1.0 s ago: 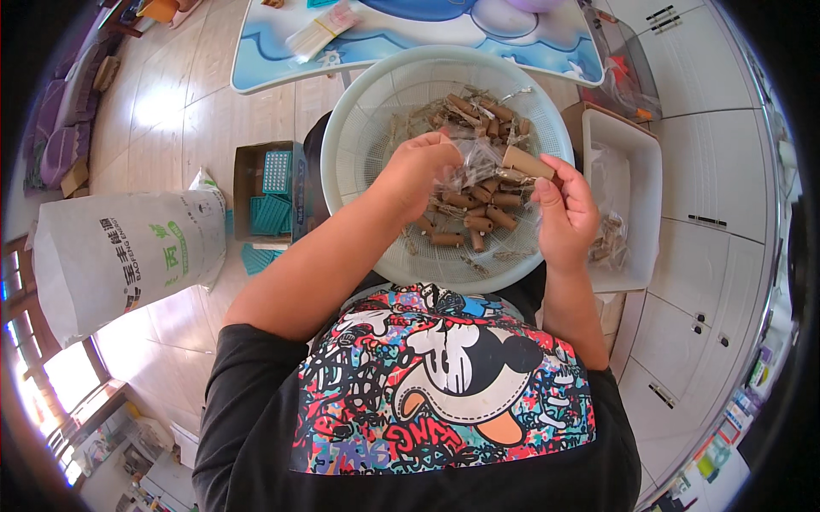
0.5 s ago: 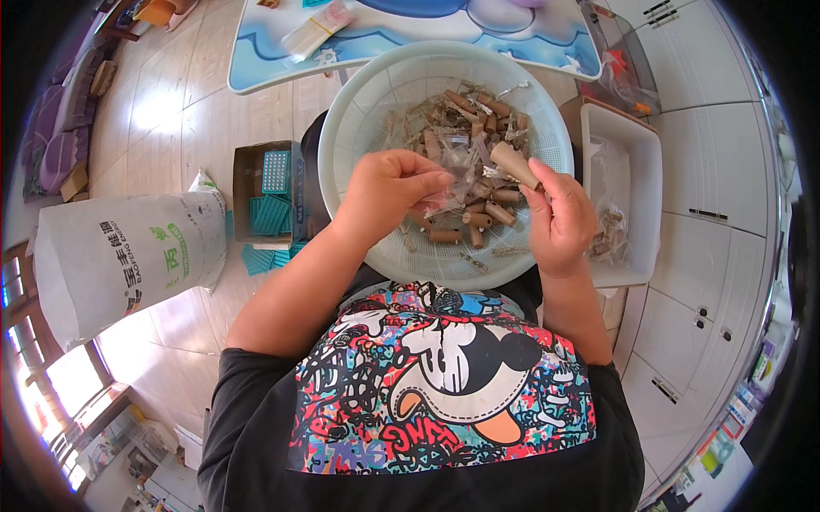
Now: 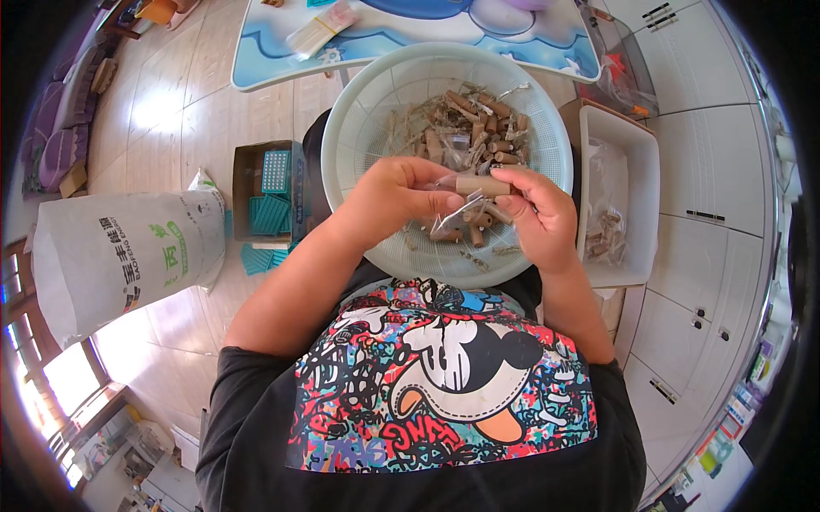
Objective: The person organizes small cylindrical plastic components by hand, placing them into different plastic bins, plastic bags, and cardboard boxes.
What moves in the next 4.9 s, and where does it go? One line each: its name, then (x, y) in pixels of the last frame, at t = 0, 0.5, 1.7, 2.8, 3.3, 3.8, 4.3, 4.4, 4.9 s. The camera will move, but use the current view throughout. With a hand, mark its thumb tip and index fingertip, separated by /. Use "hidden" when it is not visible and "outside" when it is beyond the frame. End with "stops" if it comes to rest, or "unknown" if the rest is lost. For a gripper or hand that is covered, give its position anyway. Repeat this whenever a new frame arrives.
brown cylindrical component: (483, 186) (461, 187) (445, 192) (449, 201) (449, 200) (474, 184) hidden hidden hidden
small clear plastic bag: (454, 205) (451, 203) (451, 186) (459, 188) (457, 190) (470, 177) hidden hidden hidden
left hand: (453, 198)/(455, 186) (458, 197)/(463, 183) (448, 169)/(459, 162) (438, 169)/(445, 159) (426, 178)/(441, 179) (435, 164)/(436, 154) (474, 228)/(476, 220) (468, 222)/(469, 213) (497, 245)/(505, 229)
right hand: (503, 197)/(499, 172) (484, 190)/(483, 167) (481, 187)/(484, 170) (484, 171)/(481, 167) (498, 167)/(488, 165) (515, 171)/(511, 170) (639, 199)/(639, 194) (611, 199)/(610, 192) (534, 245)/(536, 240)

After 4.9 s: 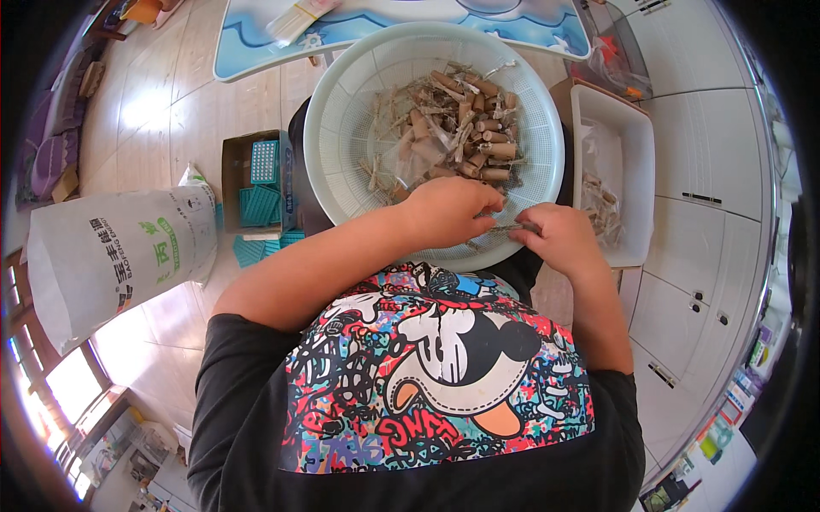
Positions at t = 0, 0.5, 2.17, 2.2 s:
thin metal clip piece: (509, 228) (492, 188) (477, 153) (474, 153)
left hand: (489, 226)/(496, 209) (477, 180)/(480, 186) (434, 113)/(434, 105) (440, 116)/(442, 111)
right hand: (527, 226)/(529, 221) (504, 186)/(503, 187) (505, 158)/(504, 150) (504, 157)/(502, 150)

